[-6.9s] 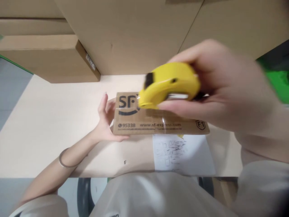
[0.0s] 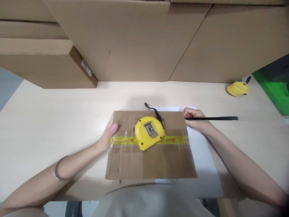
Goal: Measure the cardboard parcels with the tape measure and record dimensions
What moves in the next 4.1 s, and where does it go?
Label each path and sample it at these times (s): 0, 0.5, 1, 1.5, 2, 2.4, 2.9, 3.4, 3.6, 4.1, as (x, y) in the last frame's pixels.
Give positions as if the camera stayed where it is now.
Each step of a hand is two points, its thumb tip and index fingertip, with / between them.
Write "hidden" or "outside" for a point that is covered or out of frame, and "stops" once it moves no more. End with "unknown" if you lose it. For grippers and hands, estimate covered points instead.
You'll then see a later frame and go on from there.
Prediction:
black pen: (211, 119) (211, 120) (210, 119) (210, 119) (211, 119) (211, 119) (211, 119) (211, 119) (211, 118) (181, 115)
right hand: (177, 120)/(185, 120) (177, 120)/(185, 120) (177, 120)/(185, 120) (177, 120)/(185, 119) (177, 120)/(186, 119) (177, 120)/(185, 120) (177, 120)/(186, 120) (177, 119)/(185, 120) (176, 118)/(186, 120) (180, 122)/(194, 130)

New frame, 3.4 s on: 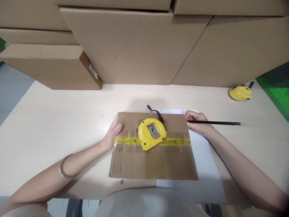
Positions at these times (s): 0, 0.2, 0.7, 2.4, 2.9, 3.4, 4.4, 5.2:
small cardboard parcel with yellow tape: (153, 145) (153, 146) (153, 145) (152, 147) (153, 148) (153, 153) (153, 144) (153, 146)
yellow tape measure with black strap: (152, 133) (152, 133) (152, 133) hidden (201, 139) (150, 156) (172, 97) (222, 167)
black pen: (214, 122) (214, 121) (183, 118) (182, 115) stops
left hand: (123, 123)/(129, 124) (123, 123)/(129, 123) (121, 122)/(127, 114) (121, 130)/(130, 122) (119, 129)/(130, 121) (114, 126)/(127, 118) (165, 204)/(178, 181) (151, 203)/(158, 186)
right hand: (180, 122)/(188, 123) (179, 121)/(189, 123) (183, 125)/(197, 133) unknown

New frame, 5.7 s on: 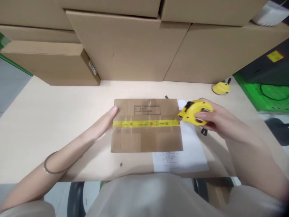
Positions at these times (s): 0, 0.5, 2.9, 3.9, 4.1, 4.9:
small cardboard parcel with yellow tape: (147, 125) (155, 118) (146, 125) (145, 128) (145, 128) (147, 130)
yellow tape measure with black strap: (197, 113) (214, 84) (141, 125) (141, 127) stops
black pen: (167, 97) (167, 97) hidden (196, 109) (197, 110) (197, 112)
left hand: (114, 108)/(126, 106) (123, 145)/(116, 104) (118, 107)/(126, 107) (114, 106)/(125, 107) unknown
right hand: (189, 115)/(193, 113) (198, 100)/(208, 84) (146, 118)/(140, 109) (172, 113)/(179, 112) stops

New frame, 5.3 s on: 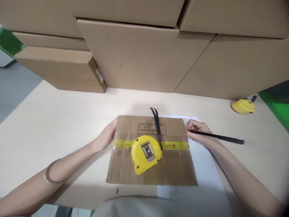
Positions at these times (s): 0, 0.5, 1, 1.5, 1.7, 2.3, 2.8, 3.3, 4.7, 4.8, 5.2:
black pen: (215, 136) (215, 138) (216, 137) (216, 137) (216, 136) (216, 136) (216, 136) (216, 136) (185, 128) (190, 141) (190, 141)
left hand: (119, 119)/(129, 119) (120, 118)/(130, 118) (122, 120)/(130, 118) (120, 119)/(130, 118) (121, 119)/(130, 118) (120, 119)/(130, 118) (120, 119)/(131, 117) (120, 119)/(131, 117) (112, 118)/(127, 116) (109, 121)/(120, 112) (110, 132)/(128, 123)
right hand: (180, 132)/(189, 132) (180, 133)/(189, 133) (180, 132)/(189, 132) (180, 132)/(188, 132) (181, 132)/(189, 132) (180, 132)/(189, 132) (181, 132)/(189, 132) (181, 131)/(188, 131) (179, 129)/(192, 139) (185, 124)/(196, 134) (143, 167)/(138, 134)

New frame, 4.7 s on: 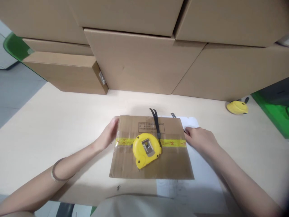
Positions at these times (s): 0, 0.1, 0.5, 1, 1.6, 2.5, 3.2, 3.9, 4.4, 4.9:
small cardboard parcel with yellow tape: (151, 147) (151, 148) (151, 148) (151, 148) (150, 148) (153, 155) (153, 147) (153, 147) (151, 144) (151, 138)
yellow tape measure with black strap: (147, 150) (147, 150) (144, 148) (125, 136) (209, 136) (135, 147) (174, 155) (163, 103) (170, 153) hidden
black pen: (182, 128) (187, 139) (187, 139) (187, 139) (187, 139) (187, 139) (187, 139) (187, 139) (187, 139) hidden
left hand: (114, 118)/(127, 116) (111, 121)/(121, 112) (112, 130)/(129, 123) (107, 126)/(124, 112) (119, 136)/(129, 125) unknown
right hand: (177, 129)/(190, 138) (183, 124)/(193, 134) (143, 162)/(139, 133) (118, 155)/(115, 129) (202, 148)/(198, 132) (139, 152)/(127, 147) (181, 154)/(166, 157) (165, 108)/(153, 103) (177, 154)/(163, 152) unknown

